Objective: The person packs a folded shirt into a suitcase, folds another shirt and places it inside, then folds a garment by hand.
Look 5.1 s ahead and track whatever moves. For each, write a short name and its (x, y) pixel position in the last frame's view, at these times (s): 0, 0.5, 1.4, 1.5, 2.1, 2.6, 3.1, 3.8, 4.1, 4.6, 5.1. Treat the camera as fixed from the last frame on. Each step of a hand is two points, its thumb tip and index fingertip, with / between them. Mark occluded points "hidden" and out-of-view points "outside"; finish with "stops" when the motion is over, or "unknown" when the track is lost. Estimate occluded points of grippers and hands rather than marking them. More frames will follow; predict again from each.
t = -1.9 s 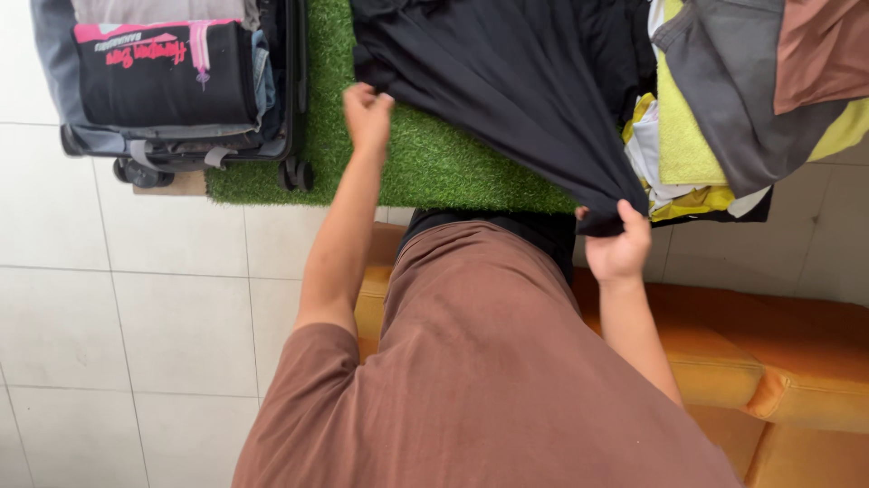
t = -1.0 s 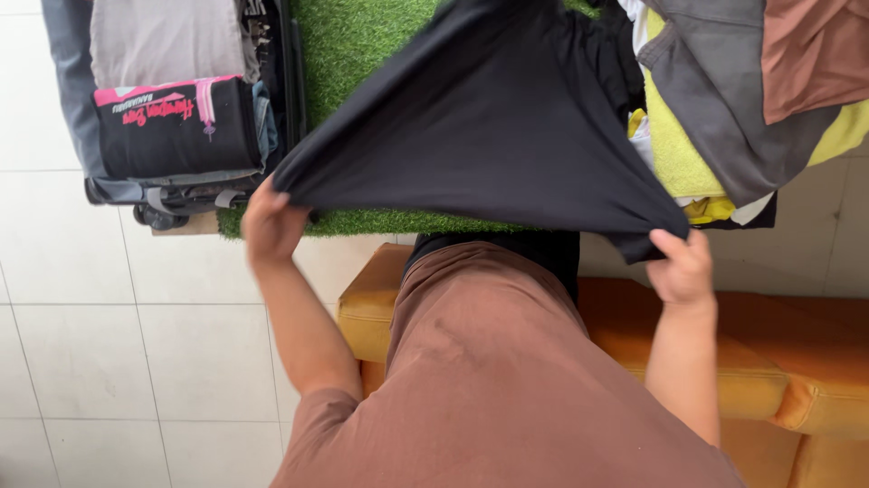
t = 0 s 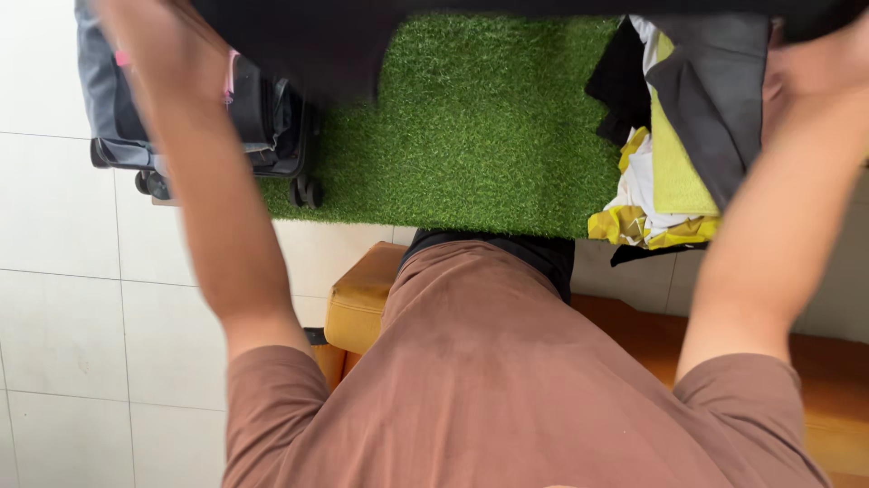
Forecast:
black T-shirt with round brown print: (407, 8) (478, 98) (516, 122) (510, 120) (446, 103) (391, 89) (412, 127) (410, 134) (412, 137) (410, 127) (404, 139)
left hand: (189, 5)/outside (342, 162)/(346, 152) (361, 199)/(375, 200) (348, 167)/(354, 187) (199, 20)/(219, 23) (145, 106)/(165, 91) (249, 183)/(267, 172) (285, 218)/(286, 207) (256, 226)/(263, 210) (289, 232)/(299, 223) (243, 225)/(248, 214)
right hand: outside (620, 142)/(619, 137) (698, 147)/(681, 126) (708, 132)/(686, 110) outside (585, 117)/(601, 89) (560, 180)/(564, 181) (563, 189)/(567, 182) (574, 185)/(571, 177) (583, 185)/(576, 176) (556, 207)/(552, 179)

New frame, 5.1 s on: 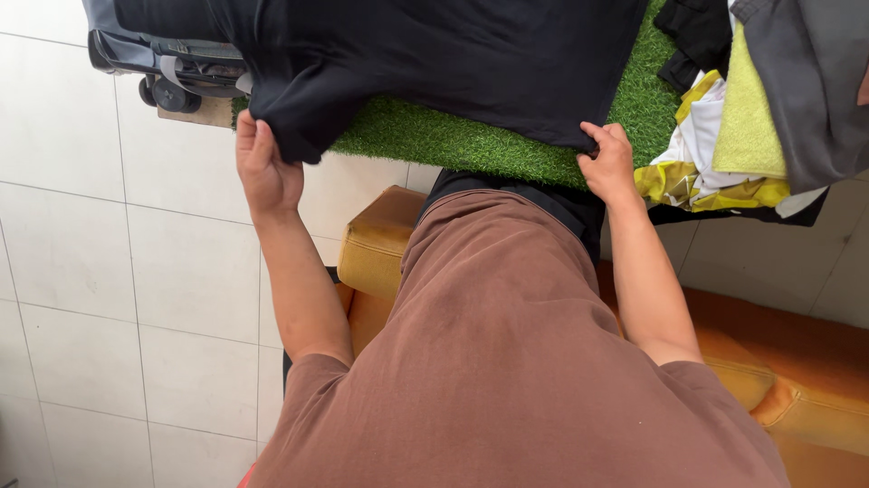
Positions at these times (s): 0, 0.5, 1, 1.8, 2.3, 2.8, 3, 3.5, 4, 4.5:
black T-shirt with round brown print: (441, 52) (442, 50) outside outside outside outside outside outside stops
left hand: (260, 119)/(266, 107) (243, 107)/(251, 102) outside outside outside outside outside outside outside outside
right hand: (584, 156)/(585, 125) (589, 137)/(588, 125) (608, 64)/(608, 65) (602, 56)/(618, 52) (604, 75)/(607, 82) (585, 70)/(605, 86) (597, 72)/(599, 73) (590, 69)/(594, 73) (589, 78)/(607, 81) (587, 71)/(592, 79)

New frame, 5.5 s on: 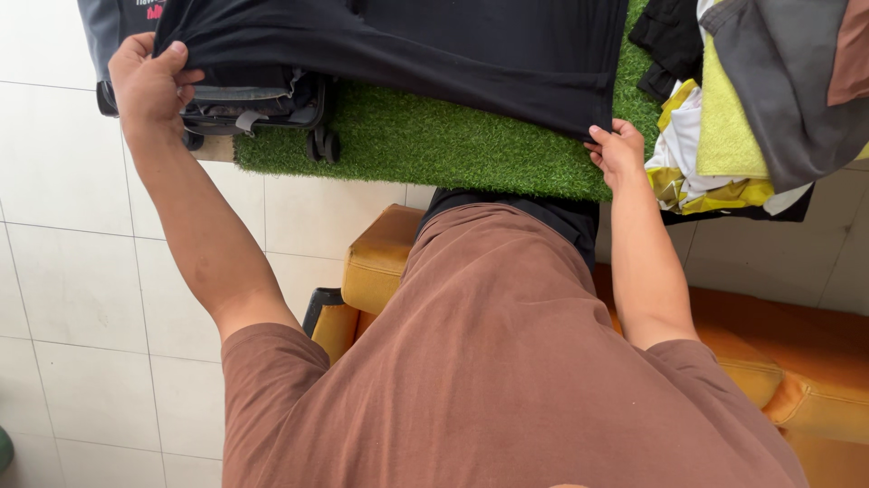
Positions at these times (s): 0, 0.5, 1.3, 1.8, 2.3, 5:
black T-shirt with round brown print: (428, 46) (421, 63) (424, 75) (437, 45) (404, 45) (442, 41)
left hand: (179, 42)/(174, 40) (184, 86)/(184, 87) (256, 51)/(225, 20) (289, 56)/(252, 16) (291, 53)/(256, 14) outside
right hand: (592, 128)/(599, 122) (596, 154)/(605, 148) (503, 88)/(510, 66) (361, 15)/(364, 21) (417, 39)/(423, 25) (609, 47)/(610, 37)

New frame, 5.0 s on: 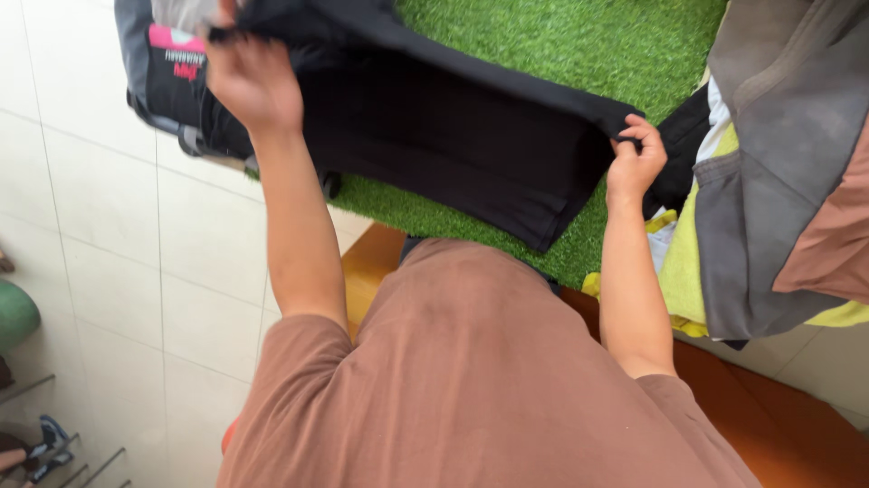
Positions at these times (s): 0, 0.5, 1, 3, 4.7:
black T-shirt with round brown print: (434, 122) (445, 135) (427, 135) (331, 104) (454, 128)
right hand: (622, 138)/(624, 132) (610, 162)/(610, 156) (590, 166)/(591, 156) (276, 100)/(265, 91) (610, 168)/(636, 153)

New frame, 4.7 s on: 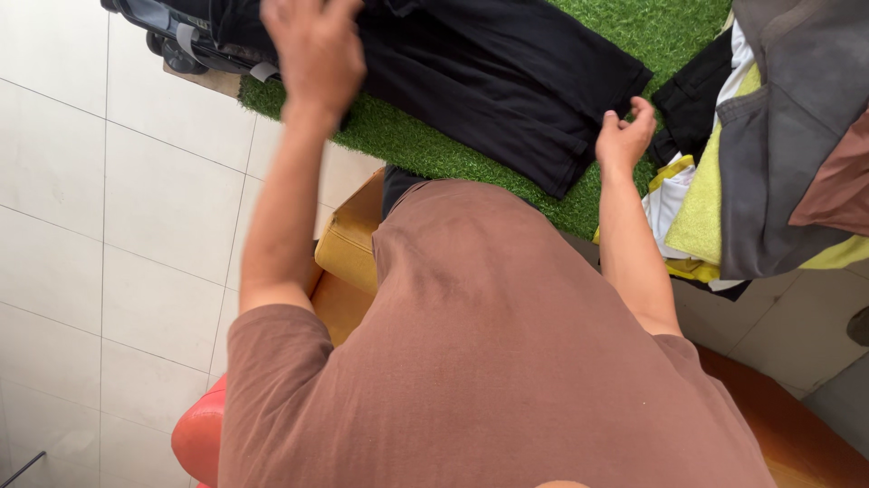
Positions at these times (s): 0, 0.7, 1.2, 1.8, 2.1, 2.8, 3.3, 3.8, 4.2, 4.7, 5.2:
black T-shirt with round brown print: (468, 75) (454, 53) (449, 62) (452, 56) (451, 41) (488, 74) (547, 94) (551, 101) (543, 95) (507, 75) (495, 57)
right hand: (610, 114)/(633, 100) (644, 91)/(651, 91) (641, 89)/(644, 88) (651, 82)/(655, 81) (673, 71)/(681, 68) (720, 99)/(723, 91) (730, 105)/(734, 97) (749, 107)/(754, 101) (712, 70)/(734, 66) outside/(563, 1) unknown

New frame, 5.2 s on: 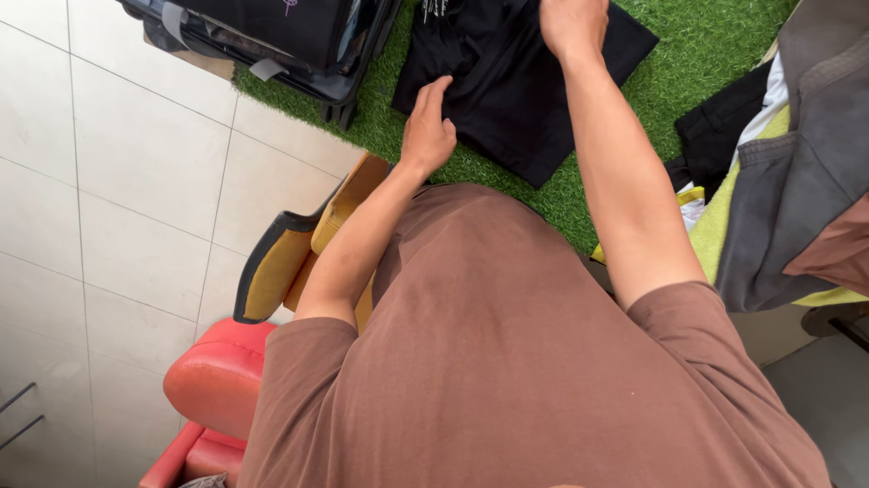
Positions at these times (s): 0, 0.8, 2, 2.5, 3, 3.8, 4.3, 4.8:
black T-shirt with round brown print: (513, 75) (520, 79) (590, 110) (571, 124) (578, 123) (577, 121) (594, 135) (592, 145)
left hand: (443, 120)/(447, 75) (434, 119)/(434, 88) (596, 201)/(601, 192) (476, 128)/(467, 104) (475, 104)/(473, 83) (543, 114)/(548, 100) (477, 135)/(479, 120) (449, 150)/(453, 136)

